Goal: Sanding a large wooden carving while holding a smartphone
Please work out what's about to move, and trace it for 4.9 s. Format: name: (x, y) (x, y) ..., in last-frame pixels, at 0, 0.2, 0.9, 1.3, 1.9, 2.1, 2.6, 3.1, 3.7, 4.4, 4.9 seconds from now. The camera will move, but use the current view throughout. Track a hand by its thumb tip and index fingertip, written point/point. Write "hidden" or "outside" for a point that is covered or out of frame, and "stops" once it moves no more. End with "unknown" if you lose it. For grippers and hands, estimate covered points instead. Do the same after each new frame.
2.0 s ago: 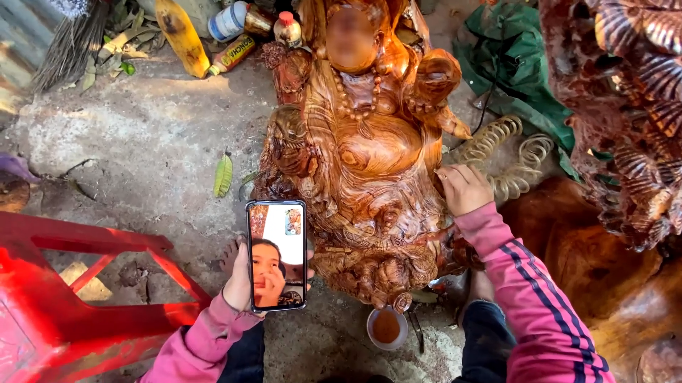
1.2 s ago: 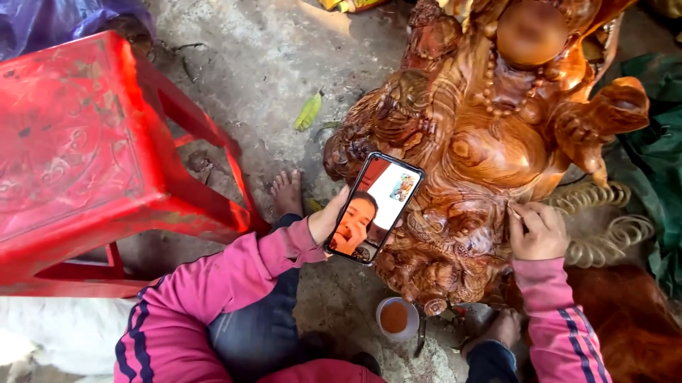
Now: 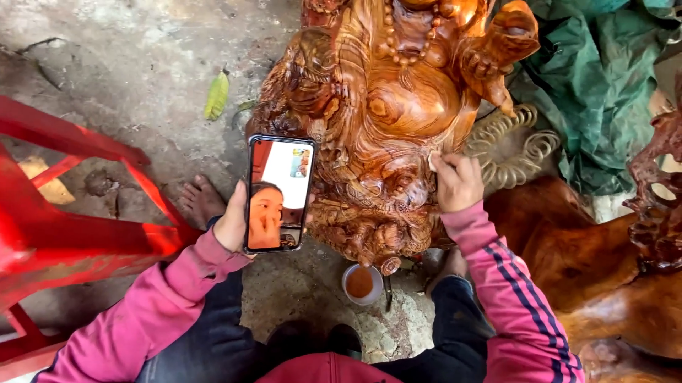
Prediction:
smartphone: (279, 194) (277, 192) (274, 194) (267, 200) (277, 202) (278, 199) (261, 205) (264, 201) (268, 199) stops
piece of sandpaper: (434, 161) (436, 172) (438, 158) (436, 153) (437, 164) (438, 156) (455, 172) (454, 202) (445, 197) (434, 190) (445, 196)
left hand: (241, 175)/(293, 173) (241, 174)/(290, 175) (240, 174)/(266, 173) (265, 197)/(232, 174) (249, 162)/(256, 165) (252, 172)/(268, 168) (227, 179)/(278, 178) (239, 175)/(280, 172) (242, 174)/(285, 177) (244, 172)/(283, 171) (245, 170)/(285, 171)
right hand: (438, 159)/(433, 157) (440, 170)/(435, 168) (437, 158)/(438, 160) (437, 155)/(438, 162) (433, 162)/(437, 166) (437, 156)/(438, 161) (445, 174)/(453, 179) (445, 182)/(455, 192) (425, 181)/(434, 183) (425, 175)/(433, 177) (428, 181)/(437, 182)

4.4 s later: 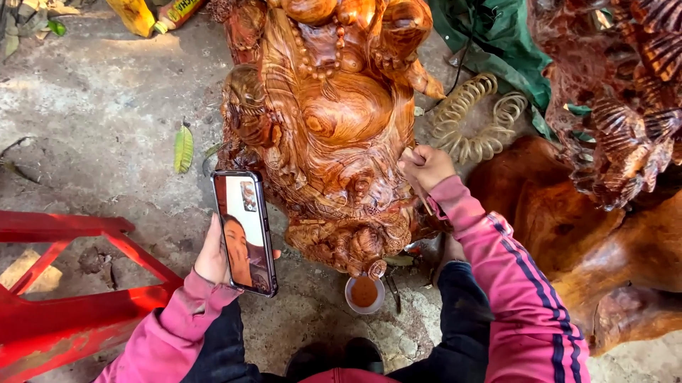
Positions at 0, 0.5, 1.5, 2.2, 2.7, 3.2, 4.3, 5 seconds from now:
piece of sandpaper: (416, 181) (425, 184) (424, 184) (436, 178) (436, 181) (424, 167) (415, 160) hidden
right hand: (402, 169)/(412, 168) (405, 174)/(415, 173) (406, 174)/(417, 175) (423, 166)/(434, 165) (415, 168)/(427, 167) (409, 158)/(421, 157) (401, 153)/(416, 158) (382, 170)/(384, 168)

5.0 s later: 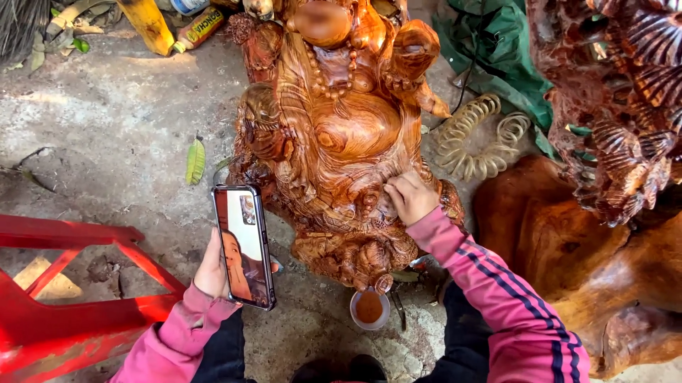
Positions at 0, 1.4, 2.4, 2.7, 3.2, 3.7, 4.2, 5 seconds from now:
left hand: (214, 227)/(251, 216) (218, 228)/(256, 219) (204, 235)/(245, 231) (202, 236)/(241, 230) (202, 230)/(243, 230) (202, 229)/(244, 223) stops
right hand: (385, 184)/(387, 182) (368, 185)/(352, 191) (373, 179)/(368, 179) (364, 198)/(367, 196) (349, 199)/(350, 204) (340, 194)/(341, 197) (362, 180)/(357, 178) (369, 175)/(368, 176)

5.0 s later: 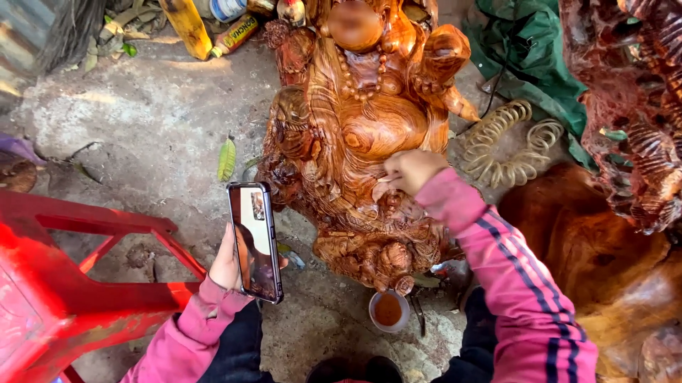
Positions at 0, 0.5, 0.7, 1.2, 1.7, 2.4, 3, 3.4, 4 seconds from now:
piece of sandpaper: (380, 189) (382, 182) (377, 191) (398, 192) (411, 229) (401, 234) (406, 228) (409, 232) (413, 226)
right hand: (386, 177)/(385, 178) (402, 174)/(411, 175) (389, 182)/(391, 179) (399, 186)/(401, 187) (399, 195)/(402, 197) (395, 202)/(402, 213) (399, 197)/(404, 212) (399, 196)/(407, 209) (402, 192)/(407, 200)

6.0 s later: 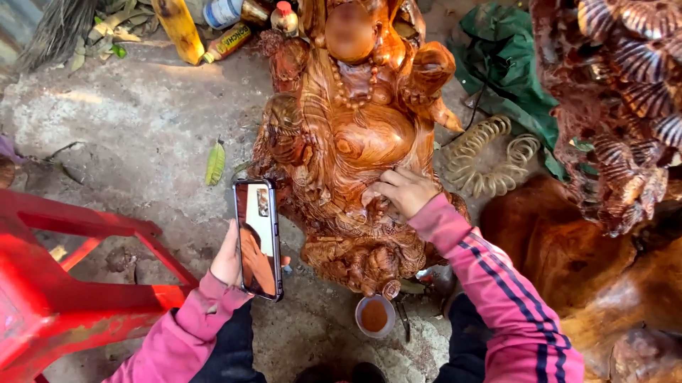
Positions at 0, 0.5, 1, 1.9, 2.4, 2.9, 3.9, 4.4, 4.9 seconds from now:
piece of sandpaper: (370, 197) (387, 199) (388, 209) (376, 215) (394, 203) (398, 198) (387, 231) (384, 235) (392, 231)
left hand: (248, 234)/(259, 218) (260, 242)/(264, 224) (235, 225)/(265, 216) (230, 223)/(264, 214) (226, 223)/(259, 210) (226, 221)/(259, 211) (227, 217)/(260, 213) (219, 217)/(239, 229) (223, 219)/(262, 218)
right hand: (384, 192)/(373, 194) (393, 197)/(386, 195) (395, 206)/(395, 205) (382, 211)/(390, 216) (390, 205)/(401, 206) (393, 198)/(401, 202) (391, 197)/(391, 202) (386, 206)/(389, 211) (395, 198)/(395, 213)

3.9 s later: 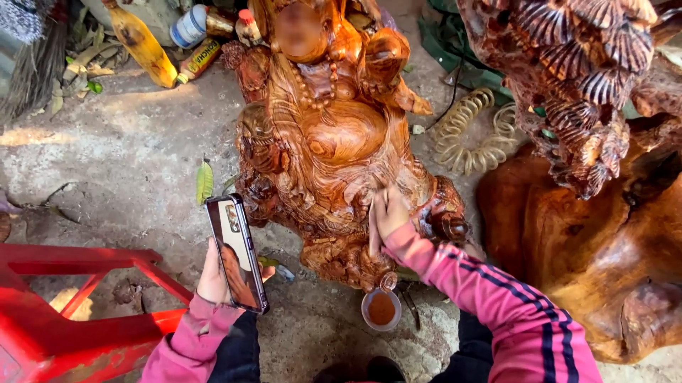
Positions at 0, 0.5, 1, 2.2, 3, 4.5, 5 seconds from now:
smartphone: (237, 253) (238, 259) (238, 253) (230, 239) stops
piece of sandpaper: (374, 230) (373, 233) (380, 229) (372, 236) (369, 244) (373, 245) (366, 223)
left hand: (211, 240)/(243, 232) (203, 243)/(224, 251) (207, 244)/(246, 236) (207, 237)/(232, 229) (210, 240)/(239, 234) (211, 241)/(232, 233) (211, 241)/(237, 236)
right hand: (373, 195)/(374, 200) (370, 205)/(375, 209) (377, 195)/(380, 210) (363, 205)/(370, 214) (368, 211)/(370, 219) (369, 214)/(372, 219) (368, 220)/(371, 219)

